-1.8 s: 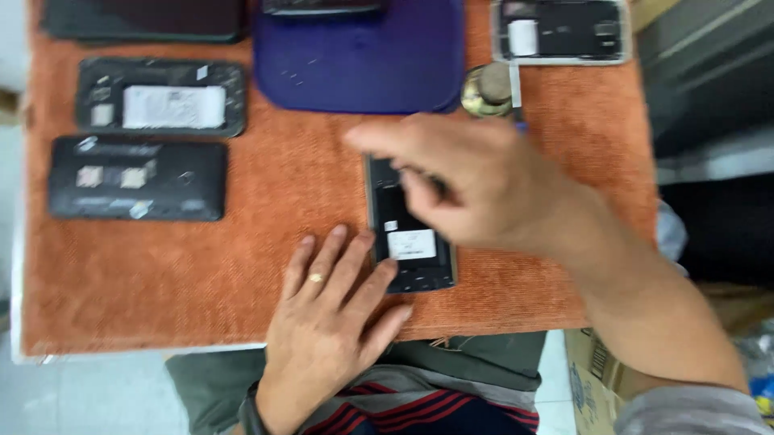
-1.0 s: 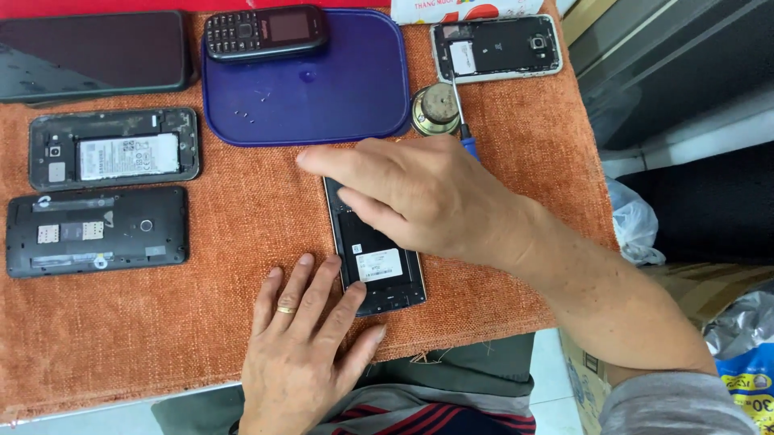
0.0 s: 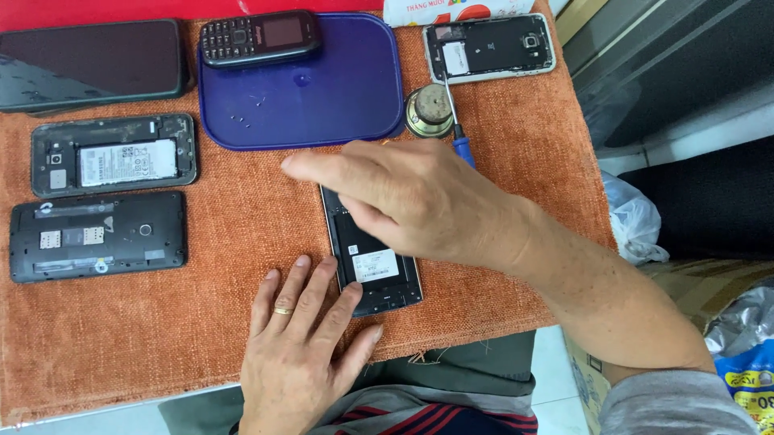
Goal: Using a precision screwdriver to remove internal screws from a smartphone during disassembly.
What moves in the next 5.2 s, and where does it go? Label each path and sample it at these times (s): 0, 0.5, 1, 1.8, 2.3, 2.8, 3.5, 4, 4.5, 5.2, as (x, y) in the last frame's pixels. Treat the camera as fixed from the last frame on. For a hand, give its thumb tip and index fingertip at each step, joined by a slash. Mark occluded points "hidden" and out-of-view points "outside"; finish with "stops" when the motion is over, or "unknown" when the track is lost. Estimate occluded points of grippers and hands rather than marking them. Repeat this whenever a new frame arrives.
left hand: (382, 325)/(358, 288) (381, 325)/(359, 287) (383, 326)/(359, 287) (383, 326)/(359, 287) (381, 323)/(357, 287) (380, 323)/(353, 284) (378, 325)/(354, 288) (507, 432)/(501, 369) (591, 410)/(564, 386) (371, 313)/(357, 279)
right hand: (344, 177)/(294, 165) (336, 186)/(292, 164) (351, 181)/(296, 174) (348, 174)/(297, 166) (345, 178)/(294, 181) (342, 176)/(306, 159) (343, 182)/(310, 164) (355, 176)/(313, 154) (346, 174)/(314, 165) (355, 172)/(310, 160)

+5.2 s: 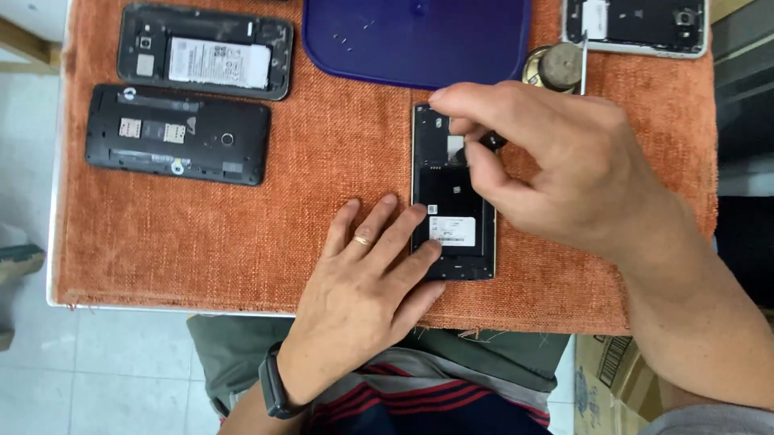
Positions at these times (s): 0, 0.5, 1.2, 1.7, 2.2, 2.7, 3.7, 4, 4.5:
black precision screwdriver: (486, 144) (492, 136) (490, 138) (490, 143) (486, 143) (485, 145) (489, 141) (492, 136) (517, 114)
right hand: (477, 127)/(442, 101) (463, 124)/(446, 90) (472, 135)/(447, 80) (490, 142)/(447, 91) (483, 143)/(443, 91) (480, 143)/(440, 98) (464, 146)/(452, 78) (487, 143)/(450, 74) (489, 123)/(480, 44)

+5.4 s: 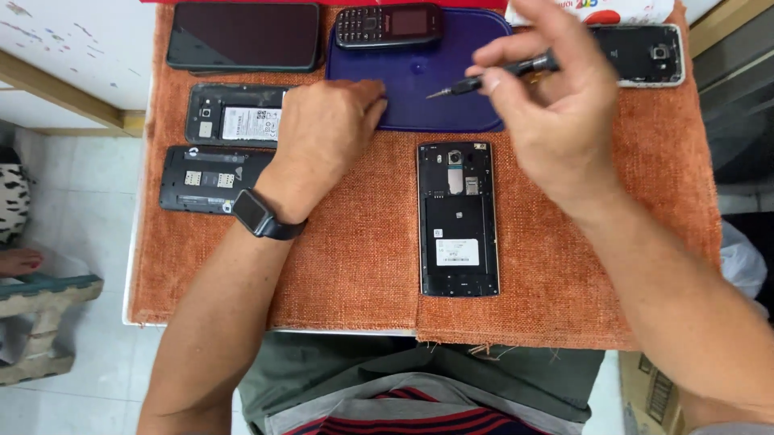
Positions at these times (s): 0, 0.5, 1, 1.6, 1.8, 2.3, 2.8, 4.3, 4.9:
black precision screwdriver: (505, 73) (563, 131) (547, 148) (525, 154) (524, 154) (521, 154) (521, 155) hidden hidden
left hand: (387, 107)/(380, 95) (349, 238)/(342, 242) (450, 303)/(436, 258) (446, 297)/(434, 263) stops
right hand: (490, 73)/(513, 4) (545, 118)/(520, 92) (496, 130)/(509, 109) (482, 134)/(490, 113) (480, 135)/(489, 115) (478, 136)/(487, 114) (477, 137)/(488, 114) (502, 145)/(464, 141) (501, 132)/(473, 138)

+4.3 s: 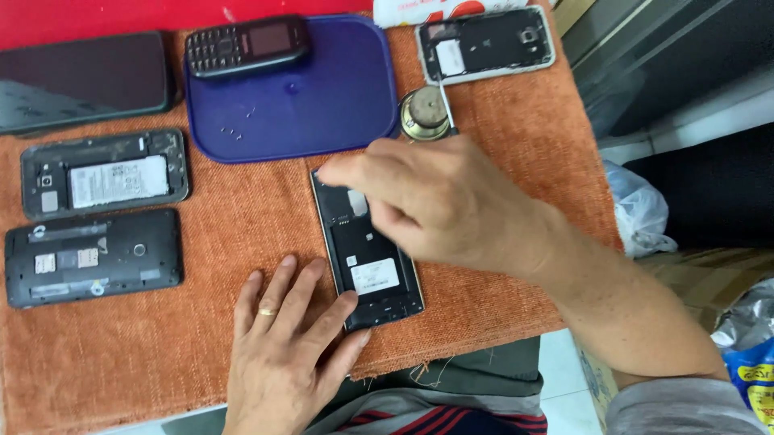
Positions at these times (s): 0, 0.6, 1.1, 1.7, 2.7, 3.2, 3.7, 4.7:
left hand: (368, 329)/(352, 296) (369, 329)/(353, 295) (368, 335)/(350, 294) (385, 376)/(359, 296) (387, 363)/(361, 296) (383, 356)/(362, 295) (378, 353)/(358, 295) (380, 351)/(360, 294)
right hand: (380, 167)/(331, 175) (373, 156)/(342, 169) (386, 160)/(346, 160) (387, 167)/(347, 174) (381, 179)/(324, 192) (370, 167)/(334, 171) (382, 162)/(336, 164) (354, 181)/(350, 164)

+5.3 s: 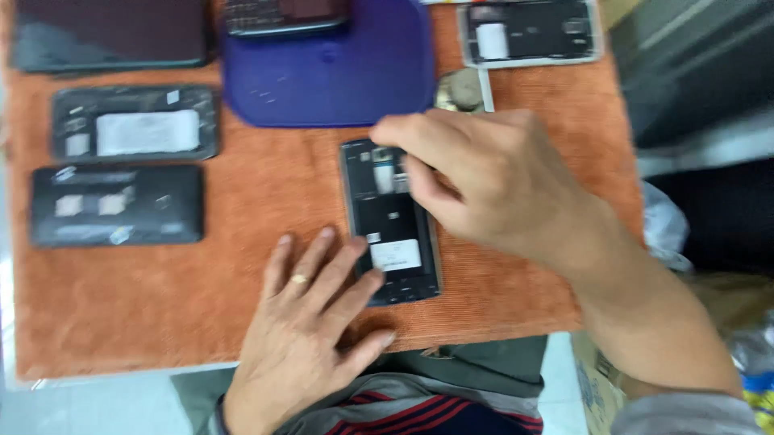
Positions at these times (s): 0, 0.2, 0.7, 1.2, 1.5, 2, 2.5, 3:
right hand: (419, 145)/(385, 142) (415, 151)/(393, 145) (418, 144)/(395, 132) (433, 148)/(389, 154) (424, 148)/(383, 148) (425, 130)/(402, 146) (438, 135)/(408, 149) (419, 148)/(396, 137)

